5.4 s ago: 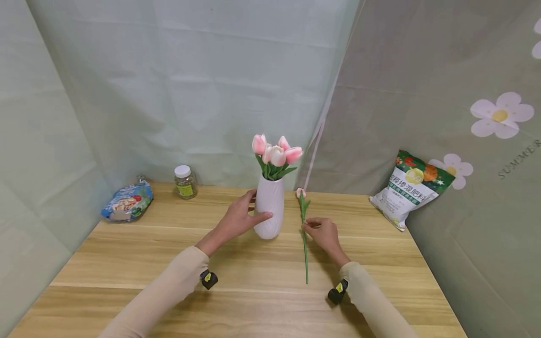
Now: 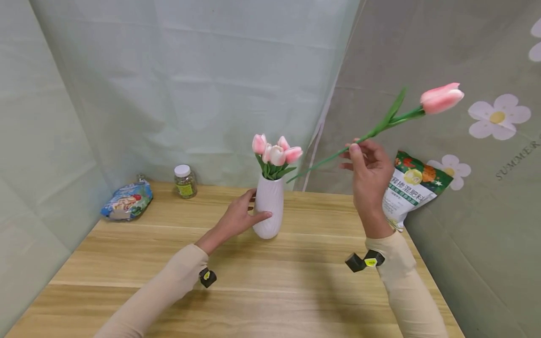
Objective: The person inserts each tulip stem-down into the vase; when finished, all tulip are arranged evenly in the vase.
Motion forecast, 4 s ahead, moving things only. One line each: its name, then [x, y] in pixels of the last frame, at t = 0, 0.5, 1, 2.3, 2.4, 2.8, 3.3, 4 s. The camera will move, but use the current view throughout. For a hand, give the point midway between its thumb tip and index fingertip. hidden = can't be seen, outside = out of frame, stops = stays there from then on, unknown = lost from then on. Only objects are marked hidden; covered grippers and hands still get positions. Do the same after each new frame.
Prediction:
pink tulip with green stem: [359, 142] [356, 139] [347, 142] [307, 144] [303, 149] [294, 164] [287, 167] [286, 166]
right hand: [344, 144] [339, 141] [332, 142] [295, 147] [291, 152] [282, 170] [272, 177] [275, 172]

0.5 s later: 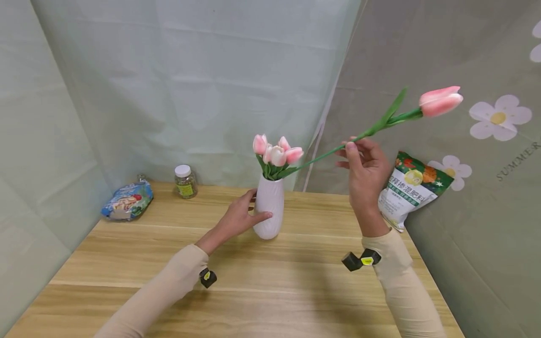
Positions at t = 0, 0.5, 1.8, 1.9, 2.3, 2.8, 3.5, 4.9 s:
pink tulip with green stem: [357, 140] [348, 143] [308, 144] [304, 149] [295, 164] [287, 168] [287, 166] [282, 172]
right hand: [340, 142] [333, 143] [296, 148] [292, 153] [282, 170] [273, 177] [276, 172] [271, 179]

